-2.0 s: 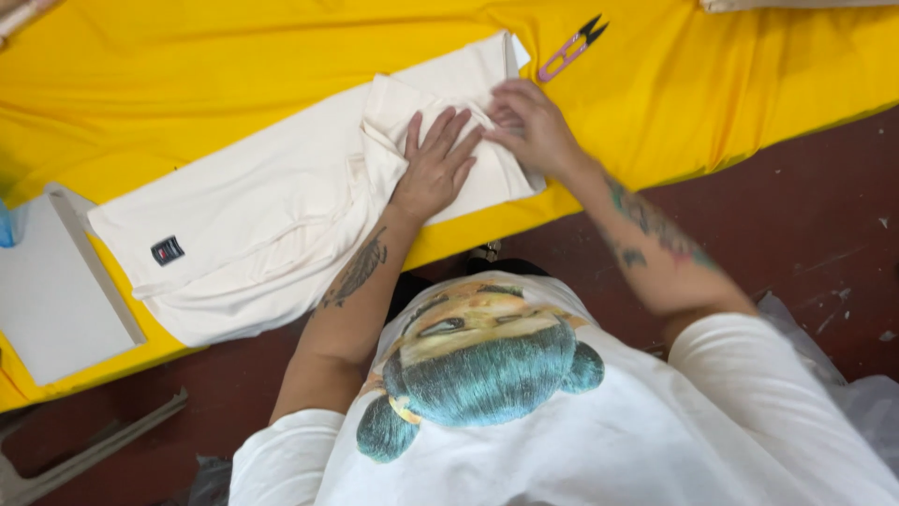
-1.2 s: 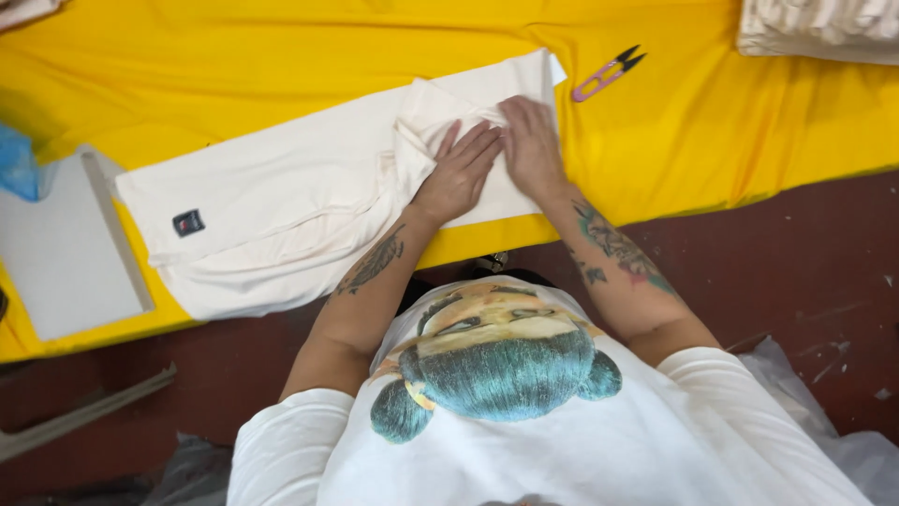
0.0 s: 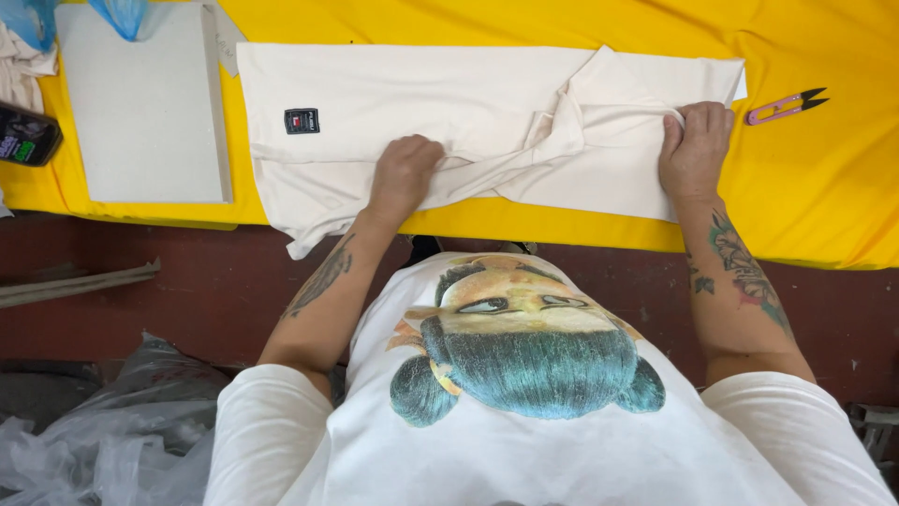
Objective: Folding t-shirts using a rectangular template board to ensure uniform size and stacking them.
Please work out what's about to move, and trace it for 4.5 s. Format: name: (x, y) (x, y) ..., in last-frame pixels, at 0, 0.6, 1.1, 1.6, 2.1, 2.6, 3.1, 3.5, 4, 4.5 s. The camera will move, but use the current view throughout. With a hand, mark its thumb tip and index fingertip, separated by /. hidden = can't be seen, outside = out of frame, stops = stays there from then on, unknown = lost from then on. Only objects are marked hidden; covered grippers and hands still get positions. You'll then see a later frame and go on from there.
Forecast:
cream FUBU t-shirt with hang tags: (489, 134) (480, 130) (486, 128) (468, 128) (474, 135) (484, 130) (485, 129) (453, 126) (471, 136) (489, 131)
left hand: (426, 152)/(435, 155) (293, 246)/(278, 231) (253, 153)/(257, 165) (353, 137)/(351, 114) (478, 105)/(473, 104) (457, 131)/(454, 96) (275, 72)/(269, 53) (571, 84)/(560, 57) (613, 118)/(610, 98) (646, 124)/(650, 113)
right hand: (674, 113)/(682, 116) (668, 112)/(673, 119) (677, 115)/(679, 116) (686, 115)/(682, 118) (678, 116)/(684, 114) (673, 118)/(681, 115) (659, 112)/(668, 111) (645, 122)/(655, 113) (660, 115)/(659, 114) (658, 145)/(685, 109)

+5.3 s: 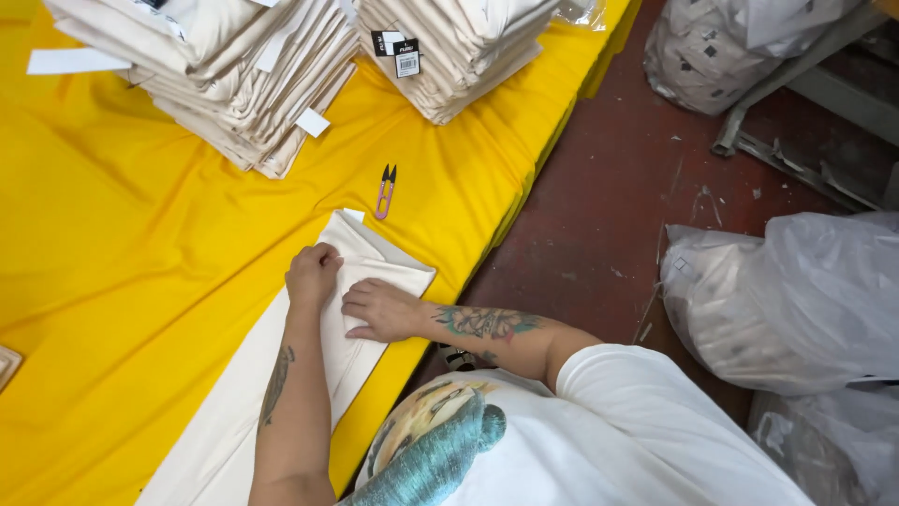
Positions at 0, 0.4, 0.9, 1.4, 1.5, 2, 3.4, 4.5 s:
cream FUBU t-shirt with hang tags: (267, 394) (268, 406) (293, 370) (259, 406) (237, 417) (342, 272) (356, 266) (354, 266)
left hand: (340, 260)/(335, 257) (252, 388)/(233, 380) outside outside outside/(50, 492) (415, 186)/(381, 168) (360, 328)/(344, 293) (361, 324)/(345, 291)
right hand: (345, 337)/(340, 315) (355, 341)/(340, 310) (319, 381)/(308, 338) (342, 430)/(312, 385) (348, 425)/(322, 382) (356, 410)/(355, 396) (413, 216)/(434, 205) (421, 168)/(435, 161)

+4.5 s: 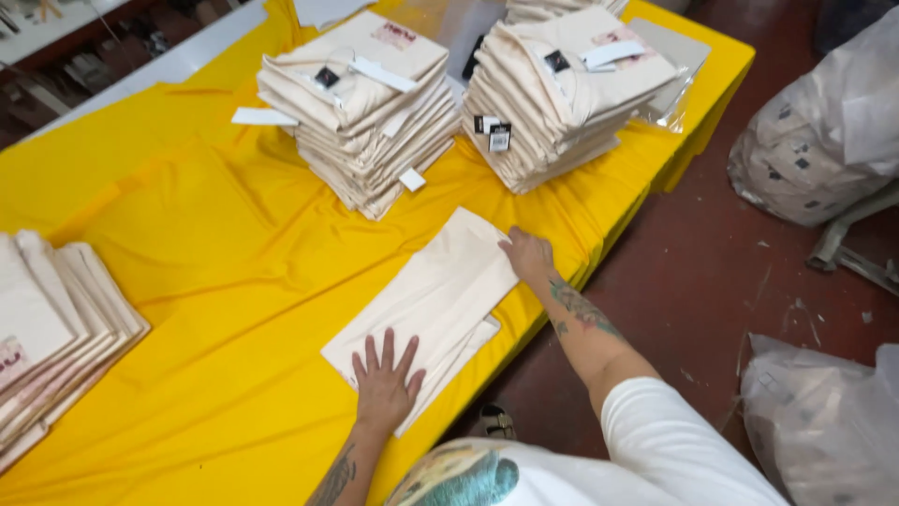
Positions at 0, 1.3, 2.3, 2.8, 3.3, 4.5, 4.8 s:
cream FUBU t-shirt with hang tags: (426, 312) (430, 309) (452, 296) (387, 356) (350, 382) (333, 389) (325, 403)
left hand: (422, 367)/(415, 333) (365, 367)/(351, 367) (386, 335)/(382, 340) (331, 407)/(349, 392) (295, 454)/(281, 449) (312, 384)/(299, 385) (362, 358)/(353, 353)
right hand: (499, 237)/(513, 233) (459, 282)/(481, 250) (472, 296)/(486, 289) (482, 255)/(461, 265) (429, 300)/(447, 292) (401, 336)/(392, 322) (369, 366)/(358, 357)

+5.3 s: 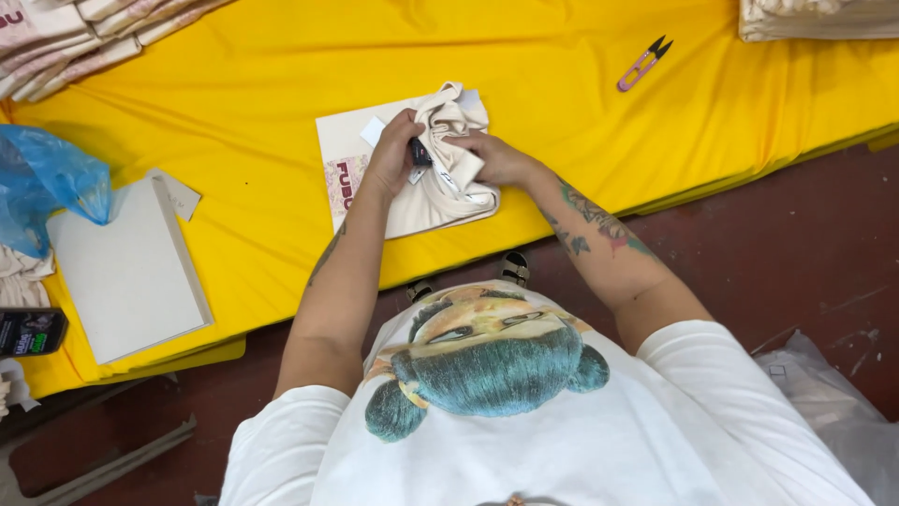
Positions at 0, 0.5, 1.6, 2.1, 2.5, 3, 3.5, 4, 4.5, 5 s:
cream FUBU t-shirt with hang tags: (403, 166) (393, 158) (447, 185) (458, 195) (453, 193) (453, 190) (452, 185) (454, 180) (457, 143) (458, 144)
left hand: (427, 124)/(430, 122) (435, 133)/(434, 114) (375, 213)/(368, 202) (383, 116)/(387, 115) (402, 112)/(404, 114) (396, 114)/(403, 113) (391, 114)/(395, 112) (370, 146)/(377, 139) (403, 209)/(420, 207) (438, 208)/(440, 197)
right hand: (461, 177)/(438, 137) (451, 184)/(440, 145) (501, 164)/(516, 133) (444, 153)/(449, 122) (436, 152)/(447, 124) (434, 153)/(448, 126) (431, 151)/(449, 130) (500, 166)/(516, 159) (408, 238)/(431, 223) (445, 233)/(447, 228)

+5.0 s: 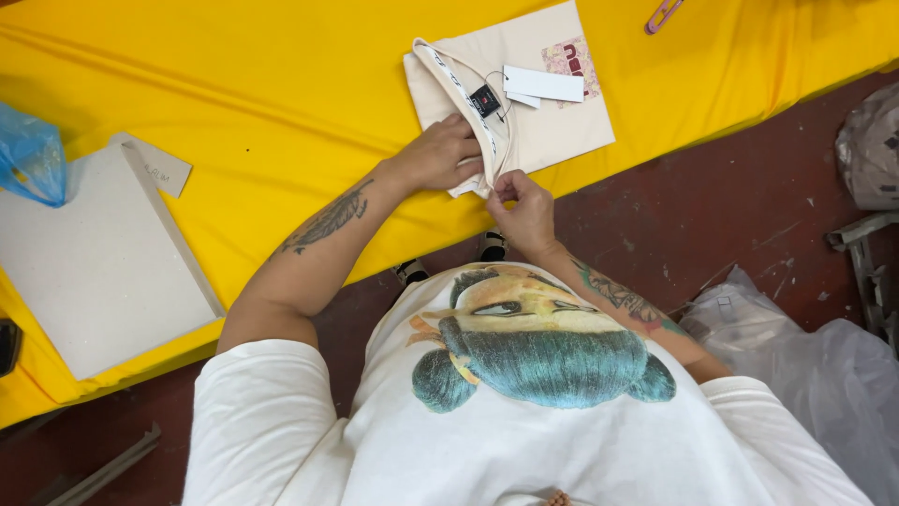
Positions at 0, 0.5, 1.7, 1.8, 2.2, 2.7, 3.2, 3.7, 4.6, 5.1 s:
cream FUBU t-shirt with hang tags: (511, 98) (519, 105) (521, 82) (524, 77) (516, 91) (518, 91) (513, 105) (498, 102) (459, 131) (452, 135)
left hand: (489, 170)/(488, 158) (510, 150)/(500, 141) (436, 155)/(430, 143) (432, 155)/(427, 143) (441, 107)/(435, 98) (460, 48)/(456, 45) (409, 44)/(419, 34) (397, 94)/(399, 90) (351, 99)/(350, 93) (344, 79)/(342, 74)
right hand: (496, 197)/(500, 190) (478, 207)/(487, 193) (575, 99)/(589, 73) (576, 101)/(588, 74) (506, 101)/(538, 55) (479, 143)/(497, 79) (466, 192)/(454, 136) (553, 114)/(576, 79) (431, 233)/(415, 191) (476, 130)/(474, 101)

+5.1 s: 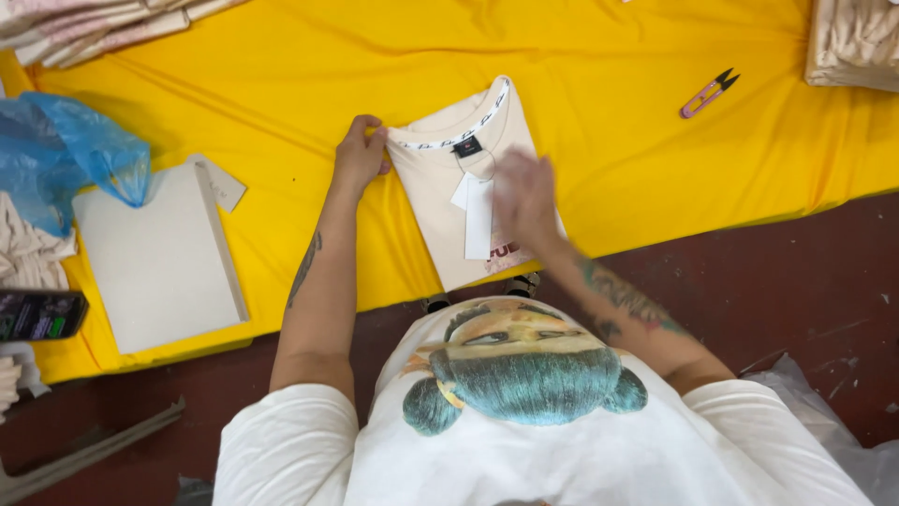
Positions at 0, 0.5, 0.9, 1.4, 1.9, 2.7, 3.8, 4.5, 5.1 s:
cream FUBU t-shirt with hang tags: (475, 186) (476, 185) (469, 182) (472, 176) (464, 152) (444, 186) (448, 189) (447, 179) outside
left hand: (383, 126)/(383, 121) (385, 129)/(391, 131) (375, 114)/(379, 121) (385, 119)/(385, 120) (374, 79)/(377, 79) (382, 183)/(361, 160) (382, 128)/(374, 117) (408, 197)/(413, 182) outside
right hand: (490, 189)/(493, 162) (469, 95)/(472, 87) (486, 76)/(480, 76) (507, 65)/(512, 75) (505, 120)/(502, 123) (502, 193)/(511, 179) (423, 277)/(404, 237) (494, 199)/(500, 183) (437, 117)/(428, 93)

